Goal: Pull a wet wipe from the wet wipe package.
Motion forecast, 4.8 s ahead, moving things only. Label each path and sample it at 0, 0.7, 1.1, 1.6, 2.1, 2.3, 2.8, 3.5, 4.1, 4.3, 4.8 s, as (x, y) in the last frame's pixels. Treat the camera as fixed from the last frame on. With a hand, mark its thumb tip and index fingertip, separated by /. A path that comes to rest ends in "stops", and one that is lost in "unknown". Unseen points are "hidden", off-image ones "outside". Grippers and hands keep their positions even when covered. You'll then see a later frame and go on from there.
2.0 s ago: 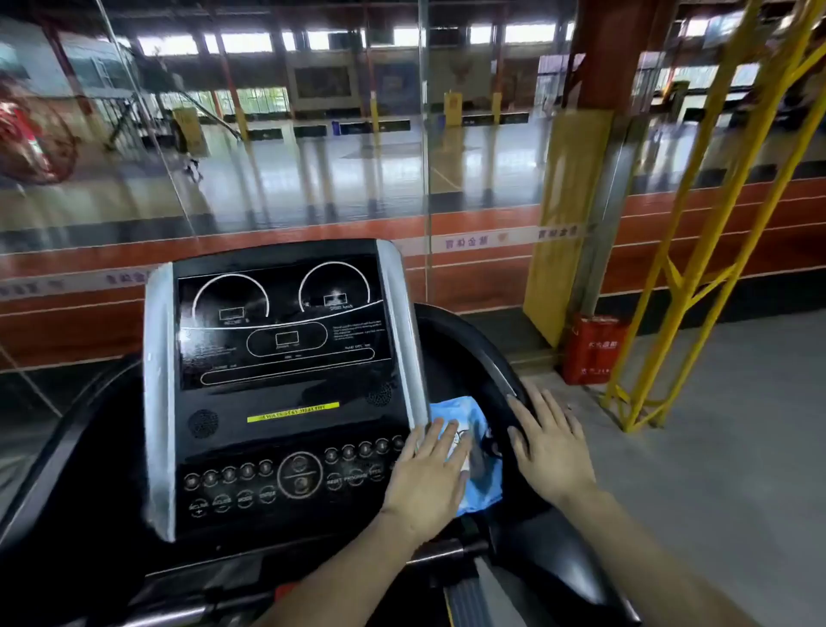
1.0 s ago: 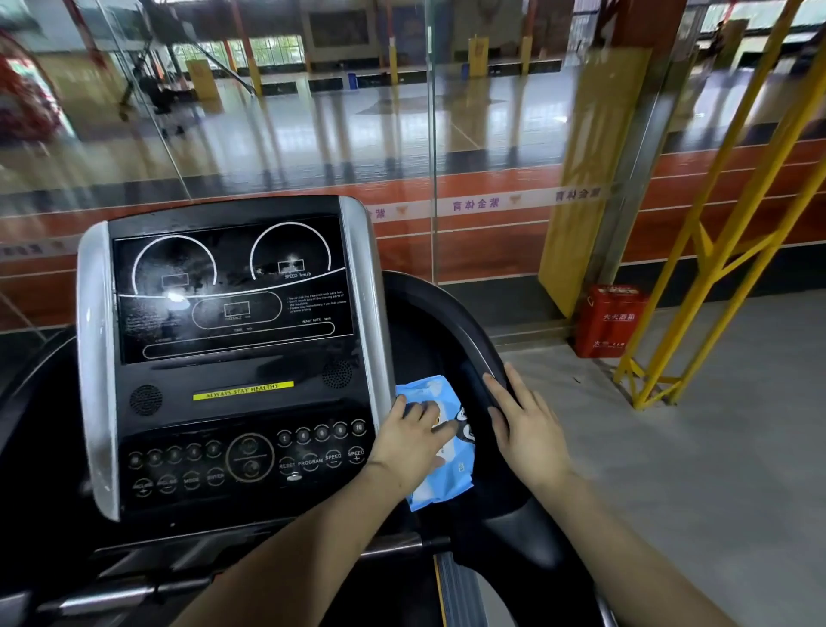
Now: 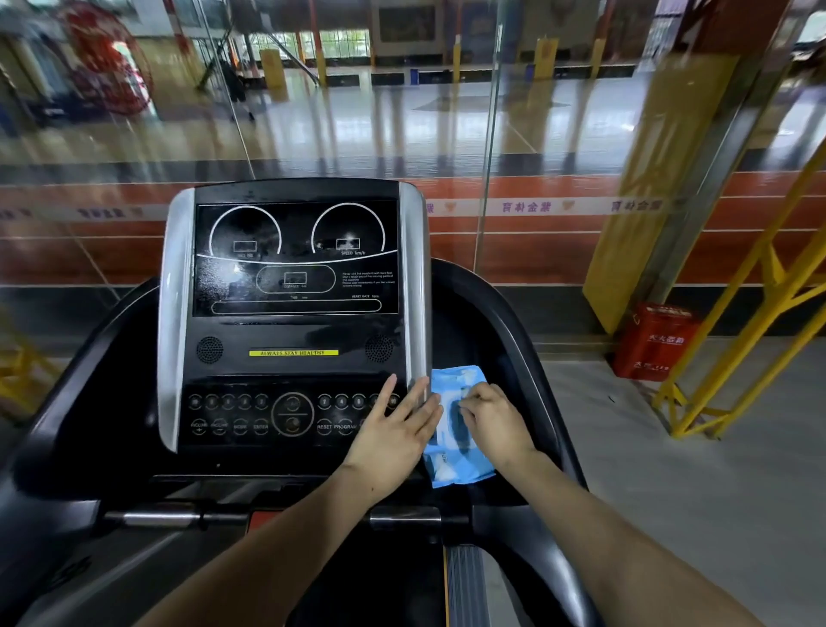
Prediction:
right hand: (467, 413)/(466, 416) (460, 428)/(470, 442) (468, 410)/(469, 416) (473, 411)/(466, 418) (465, 415)/(464, 402) (467, 412)/(467, 404) (467, 412)/(465, 416) (475, 421)/(467, 412) (469, 415)/(468, 420) (471, 414)/(467, 411) (463, 427)/(469, 427)

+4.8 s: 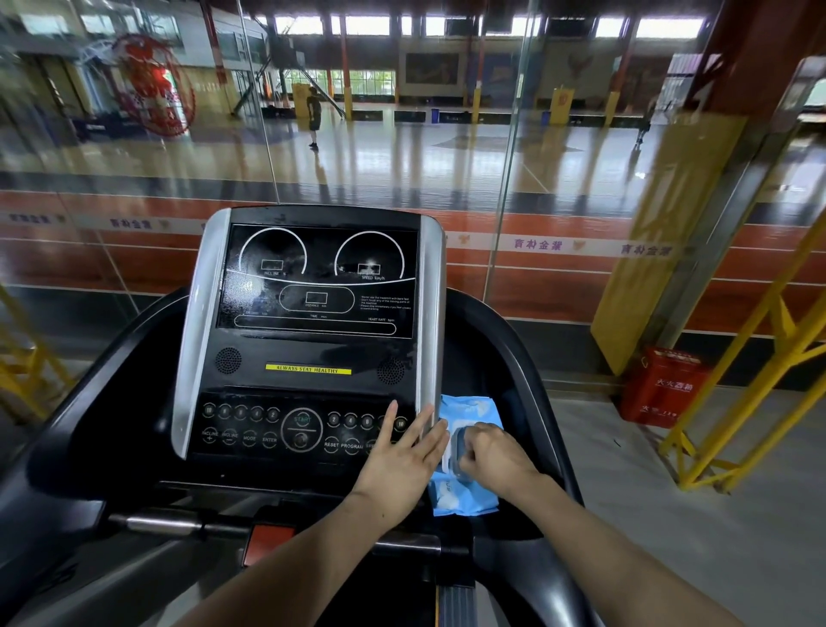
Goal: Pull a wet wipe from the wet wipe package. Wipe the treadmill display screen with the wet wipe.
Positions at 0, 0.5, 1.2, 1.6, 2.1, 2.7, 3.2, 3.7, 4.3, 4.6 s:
blue wet wipe package: (465, 454) (466, 455) (466, 454) (466, 456) (467, 454) (473, 455) (473, 452) (454, 429) stops
white wet wipe: hidden (478, 439) (474, 428) (482, 423) (492, 416) (503, 407) (526, 415) (447, 350) (302, 325) (255, 295)
left hand: (412, 469)/(443, 422) (415, 469)/(445, 423) (417, 469)/(445, 422) (415, 469)/(446, 423) (415, 471)/(445, 424) (438, 472)/(465, 430) (450, 482)/(468, 444) (420, 356)/(414, 329) (294, 288)/(294, 299) (256, 259)/(242, 279)
right hand: (468, 456)/(474, 456) (481, 444)/(487, 448) (482, 422)/(481, 426) (470, 465)/(480, 441) (470, 430)/(481, 410) (487, 406)/(502, 397) (532, 405)/(532, 407) (456, 334)/(455, 330) (315, 300)/(312, 301) (280, 289)/(274, 297)

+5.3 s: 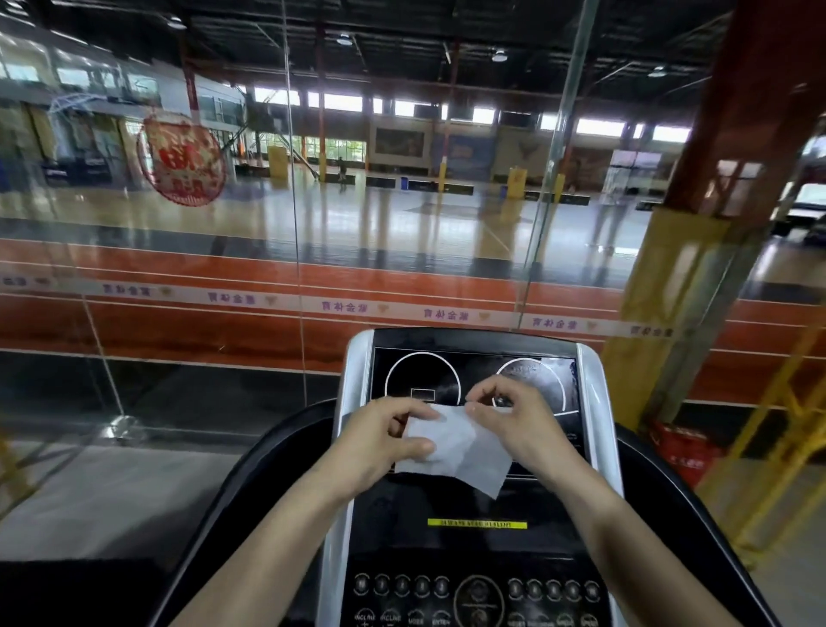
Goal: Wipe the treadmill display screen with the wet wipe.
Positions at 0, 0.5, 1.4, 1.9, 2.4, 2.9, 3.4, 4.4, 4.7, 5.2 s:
white wet wipe: (456, 447) (447, 439) (440, 418) (417, 356) (396, 362) (389, 378) (387, 385) (419, 389) (427, 401) (446, 411)
left hand: (436, 447)/(441, 417) (440, 397)/(433, 405) (445, 441)/(444, 422) (375, 414)/(371, 379) (355, 402)/(351, 365) (354, 408)/(350, 366) (356, 407)/(352, 367) (375, 409)/(367, 368) (379, 409)/(368, 369) (382, 408)/(371, 367)
right hand: (468, 408)/(469, 406) (450, 425)/(458, 438) (452, 407)/(436, 405) (408, 376)/(406, 367) (391, 403)/(386, 364) (384, 430)/(377, 389) (381, 441)/(377, 390) (418, 434)/(410, 388) (422, 453)/(416, 403) (444, 461)/(435, 412)

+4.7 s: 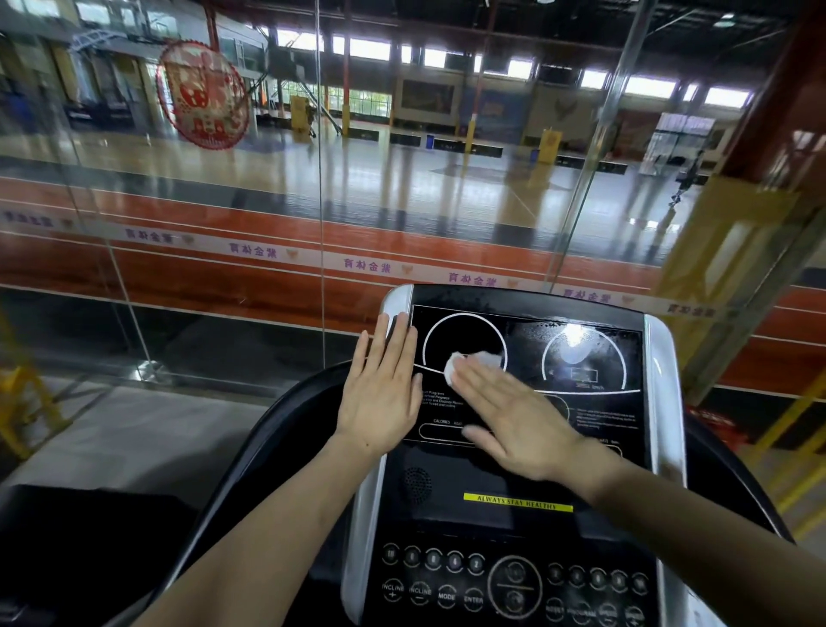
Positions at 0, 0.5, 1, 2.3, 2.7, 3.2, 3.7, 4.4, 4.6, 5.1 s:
white wet wipe: (471, 367) (491, 380) (506, 380) (562, 333) (561, 335) (627, 371) (621, 374) (611, 369) (563, 367) (567, 378)
left hand: (416, 372)/(406, 327) (420, 371)/(409, 326) (434, 363)/(429, 320) (474, 355)/(469, 315) (501, 349)/(496, 315) (512, 347)/(508, 313) (506, 355)/(502, 318) (497, 355)/(496, 319) stops
right hand: (463, 423)/(457, 369) (487, 434)/(478, 379) (498, 428)/(493, 375) (542, 364)/(555, 325) (543, 362)/(549, 326) (600, 397)/(625, 365) (587, 398)/(608, 365) (582, 397)/(595, 361) (533, 398)/(544, 360) (547, 412)/(552, 372)

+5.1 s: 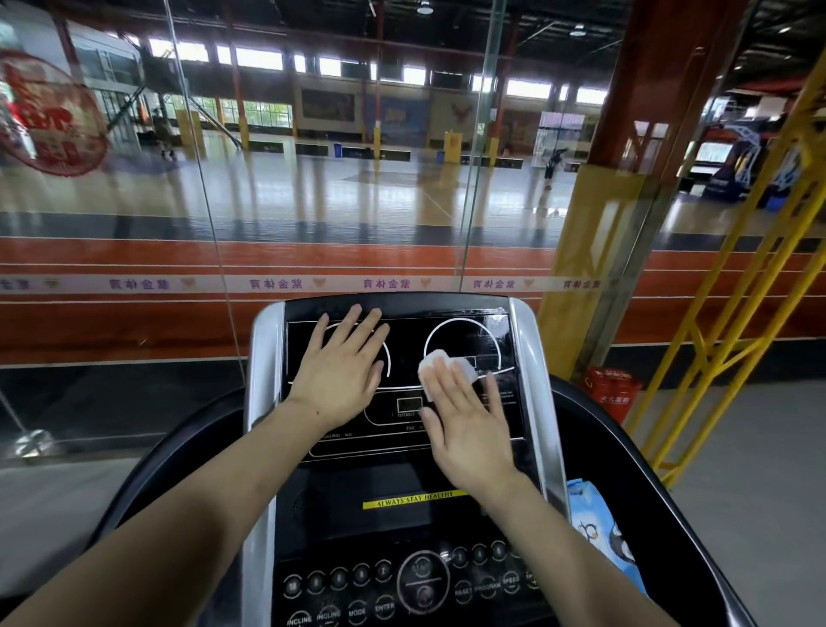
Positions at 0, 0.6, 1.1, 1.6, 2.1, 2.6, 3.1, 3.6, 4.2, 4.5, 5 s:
white wet wipe: (445, 370) (494, 333) (492, 326) (336, 362) (308, 424) (307, 431) (325, 416) (341, 423) (371, 369) (381, 433) (397, 431)
left hand: (377, 362)/(380, 325) (385, 352)/(383, 313) (370, 356)/(368, 318) (274, 396)/(269, 354) (258, 422)/(258, 374) (258, 423)/(258, 375) (260, 422)/(262, 372) (269, 417)/(274, 367) (306, 410)/(308, 364) (310, 413)/(312, 368) (327, 412)/(330, 367)
right hand: (430, 406)/(433, 366) (475, 359)/(491, 325) (477, 354)/(491, 319) (327, 411)/(320, 368) (314, 479)/(295, 433) (313, 488)/(294, 445) (333, 466)/(314, 430) (354, 472)/(333, 431) (370, 416)/(358, 375) (389, 485)/(367, 443) (405, 481)/(384, 437)

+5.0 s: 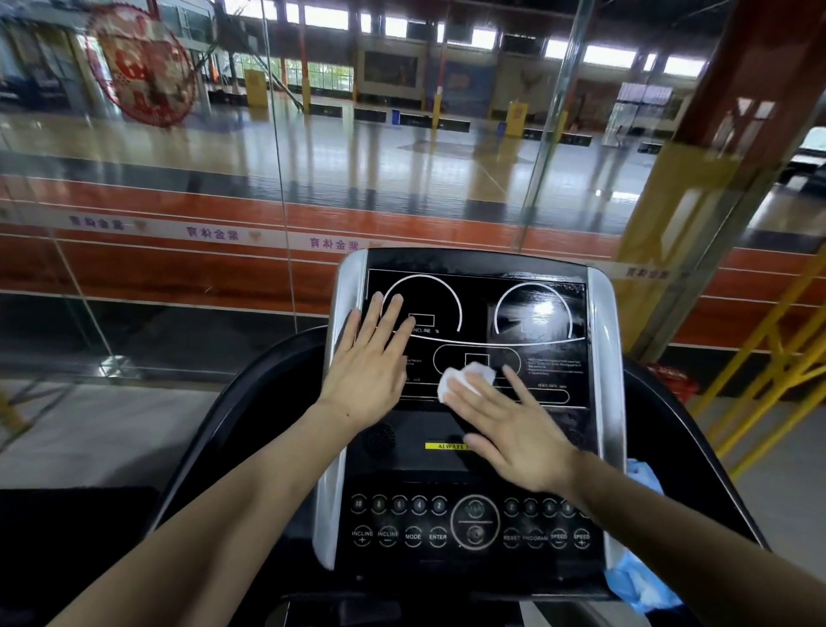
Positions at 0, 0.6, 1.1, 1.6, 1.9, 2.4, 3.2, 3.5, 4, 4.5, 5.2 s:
white wet wipe: (465, 381) (490, 388) (511, 388) (534, 377) (542, 337) (563, 365) (572, 293) (571, 328) (552, 297) (570, 363) (567, 389)
left hand: (401, 354)/(407, 313) (418, 354)/(425, 313) (447, 357)/(454, 316) (464, 352)/(471, 313) (481, 353)/(489, 314) (497, 350)/(506, 312) (505, 346)/(514, 305) (498, 344)/(507, 304) (486, 340)/(494, 299) (475, 356)/(483, 318) (455, 399)/(464, 359)
right hand: (469, 428)/(452, 386) (495, 434)/(476, 395) (509, 432)/(496, 391) (524, 419)/(518, 377) (525, 372)/(527, 333) (536, 396)/(548, 356) (544, 312)/(564, 283) (544, 355)/(564, 320) (518, 317)/(536, 285) (559, 397)/(565, 358) (536, 414)/(552, 380)

